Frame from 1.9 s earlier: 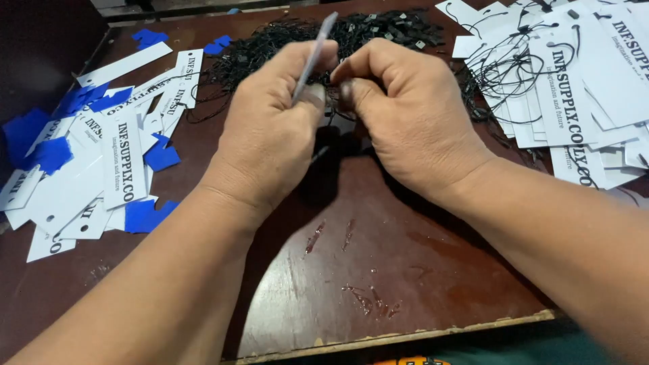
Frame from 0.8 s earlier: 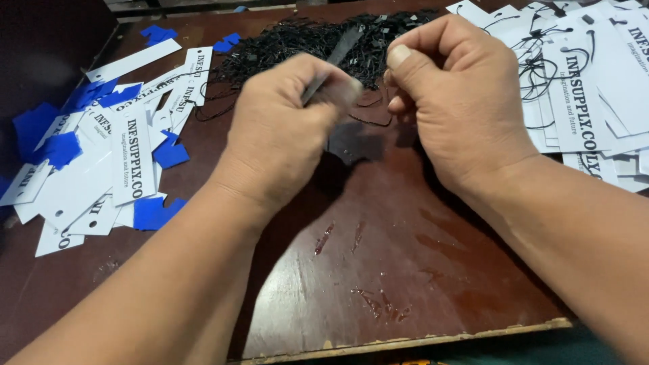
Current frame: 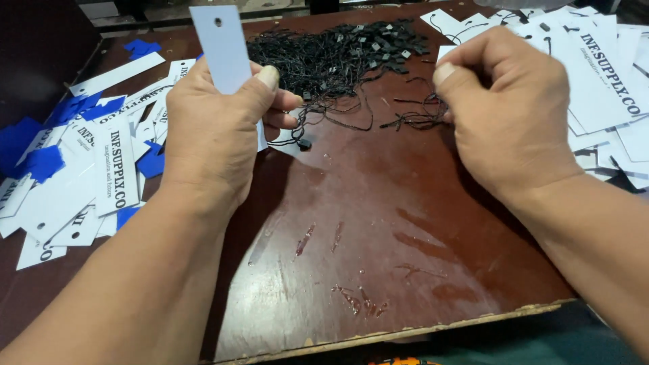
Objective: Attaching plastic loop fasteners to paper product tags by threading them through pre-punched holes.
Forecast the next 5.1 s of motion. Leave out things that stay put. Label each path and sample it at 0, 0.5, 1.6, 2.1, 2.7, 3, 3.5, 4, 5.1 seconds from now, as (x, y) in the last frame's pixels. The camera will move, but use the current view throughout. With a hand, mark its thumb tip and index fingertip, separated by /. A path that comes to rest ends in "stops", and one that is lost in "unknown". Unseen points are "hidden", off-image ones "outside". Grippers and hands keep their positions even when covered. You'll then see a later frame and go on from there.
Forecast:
white printed paper tag: (227, 63) (280, 66) (282, 63) (322, 75) (348, 87) (349, 152) (372, 151) (362, 144) (378, 101)
black string loop fastener: (360, 81) (315, 96) (318, 121) (355, 101) (366, 93) (342, 100) (332, 109) (325, 107) (340, 62)
left hand: (272, 73)/(263, 75) (324, 101)/(306, 82) (312, 86)/(306, 95) (304, 113)/(320, 43) (348, 116)/(369, 72) (334, 101)/(336, 100) (323, 98)/(316, 114) (319, 92)/(310, 110) (297, 84)/(293, 93)
right hand: (447, 70)/(445, 82) (322, 76)/(310, 72) (324, 109)/(328, 122) (357, 74)/(365, 88) (361, 71)/(369, 86) (337, 93)/(347, 103) (335, 115)/(330, 115) (341, 131)/(318, 112) (371, 85)/(363, 61)

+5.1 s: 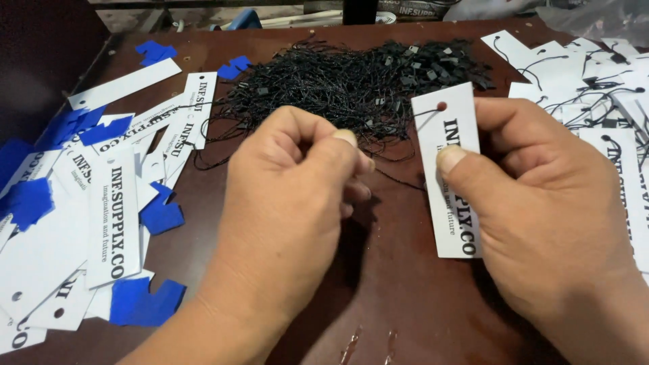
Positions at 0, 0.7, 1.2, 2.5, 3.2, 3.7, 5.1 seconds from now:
white printed paper tag: (450, 172) (492, 167) (489, 171) outside hidden hidden hidden
black string loop fastener: (408, 122) (453, 106) (463, 101) (633, 82) hidden hidden hidden
black string loop fastener: hidden hidden hidden hidden hidden (465, 104) (574, 145)
left hand: (349, 144)/(345, 159) (348, 169)/(337, 185) (339, 184)/(328, 202) (377, 202)/(371, 223) (382, 193)/(375, 216) (383, 196)/(377, 215) (364, 179)/(373, 186)
right hand: (444, 153)/(435, 118) (479, 132)/(475, 108) (486, 130)/(491, 112) outside (503, 88)/(481, 74) (462, 104)/(474, 114) (588, 148)/(603, 123)

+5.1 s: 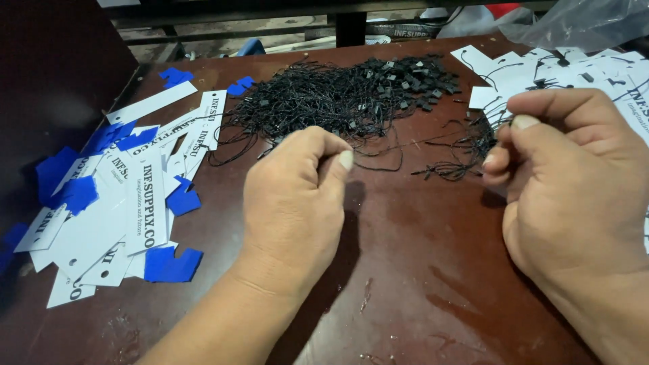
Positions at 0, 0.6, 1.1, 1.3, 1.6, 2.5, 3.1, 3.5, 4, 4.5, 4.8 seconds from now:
black string loop fastener: (504, 127) (427, 136) (405, 134) (410, 134) (402, 135) (341, 177) (350, 175) (356, 177) (355, 172) (354, 181) (352, 172)
left hand: (341, 161)/(348, 166) (291, 159)/(305, 156) (295, 151)/(299, 154) (304, 141)/(292, 157) (284, 130)/(276, 146) (343, 149)/(325, 162) (337, 175)/(347, 164) (346, 176)/(357, 173) (350, 160)/(344, 186) (349, 161)/(344, 200) (340, 146)/(322, 193)
right hand: (515, 129)/(520, 107) (528, 125)/(537, 105) (525, 128)/(527, 106) (526, 128)/(526, 107) (524, 128)/(526, 107) (340, 189)/(331, 189) (363, 171)/(363, 184) (365, 169)/(369, 185) (361, 176)/(355, 157) (357, 184)/(352, 186) (363, 180)/(360, 193)

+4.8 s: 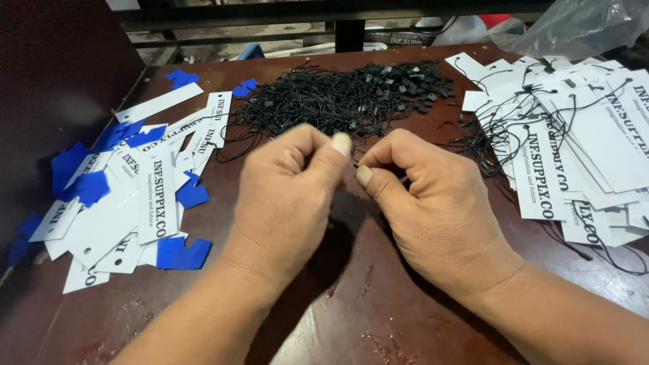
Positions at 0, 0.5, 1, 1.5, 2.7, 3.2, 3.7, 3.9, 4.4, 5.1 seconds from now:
white printed paper tag: (157, 197) (157, 197) (165, 191) (218, 140) (381, 190) (411, 196) (397, 207) (393, 198) (395, 180) (400, 171)
black string loop fastener: (356, 164) (362, 162) (369, 159) (369, 159) (380, 144) (367, 146) (366, 152) (362, 150) (366, 140) (377, 133)
left hand: (345, 140)/(329, 182) (82, 184)/(75, 201) (181, 185)/(138, 215) (211, 138)/(208, 119) (362, 135)/(383, 143) (363, 151)/(359, 159) (352, 148)/(347, 167) (346, 149)/(341, 166) (294, 119)/(287, 125) (348, 134)/(344, 160)
right hand: (366, 172)/(363, 184) (372, 164)/(371, 176) (373, 165)/(373, 180) (375, 160)/(375, 174) (386, 142)/(381, 152) (388, 136)/(380, 167) (378, 163)/(357, 166) (382, 159)/(360, 162) (395, 143)/(379, 159) (403, 135)/(384, 139)

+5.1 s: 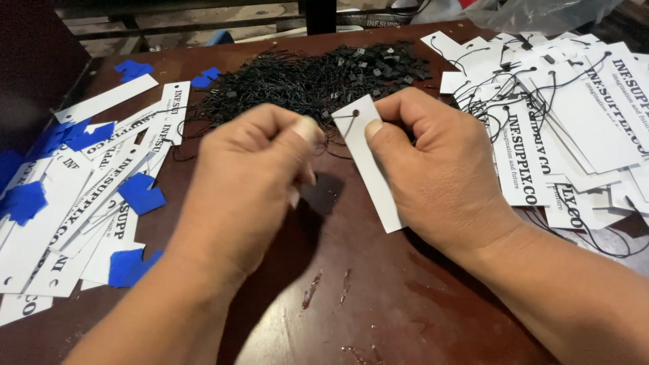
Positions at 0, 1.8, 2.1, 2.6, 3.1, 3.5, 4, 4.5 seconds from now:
white printed paper tag: (372, 165) hidden outside stops
black string loop fastener: (340, 124) hidden (598, 104) stops
black string loop fastener: (300, 169) (300, 169) (298, 173) (315, 152) (352, 151) (403, 90) (401, 95) (389, 106)
left hand: (315, 126)/(312, 154) (254, 115)/(263, 107) (246, 118)/(250, 107) (290, 168)/(320, 126) (348, 157)/(351, 149) (288, 127)/(303, 131) (283, 141)/(296, 137) (276, 136)/(289, 129)
right hand: (376, 124)/(356, 128) (505, 67)/(487, 49) (306, 166)/(316, 168) (326, 154)/(335, 167) (367, 133)/(378, 150) (511, 57)/(516, 63) (527, 50)/(534, 48) (510, 80)/(506, 84)

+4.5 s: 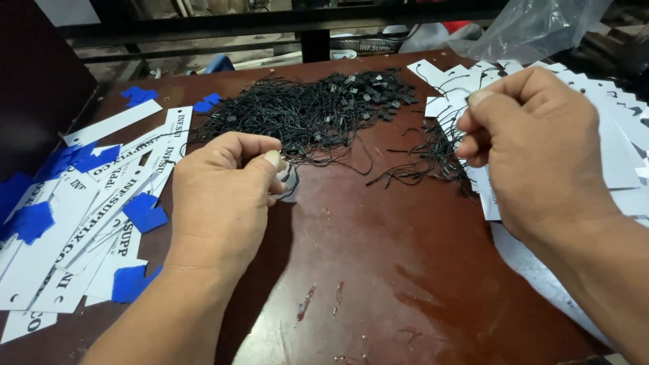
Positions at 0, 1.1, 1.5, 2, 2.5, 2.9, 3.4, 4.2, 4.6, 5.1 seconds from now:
black string loop fastener: (373, 132) (337, 192) (341, 190) (359, 184) (350, 188) stops
white printed paper tag: (103, 213) (103, 213) (103, 213) (103, 213) (103, 213) (103, 213) (117, 204) (107, 219) (108, 174) (215, 159)
left hand: (272, 159)/(284, 152) (331, 180)/(346, 149) (335, 183)/(354, 157) (241, 130)/(247, 121) (156, 184)/(149, 173) (91, 207)/(43, 226) (151, 187)/(114, 208) (148, 182)/(111, 193) (113, 110)/(97, 132) (195, 123)/(182, 87)
right hand: (479, 109)/(476, 112) (341, 200)/(341, 204) (349, 195)/(352, 207) (375, 168)/(377, 183) (364, 179)/(364, 195) stops

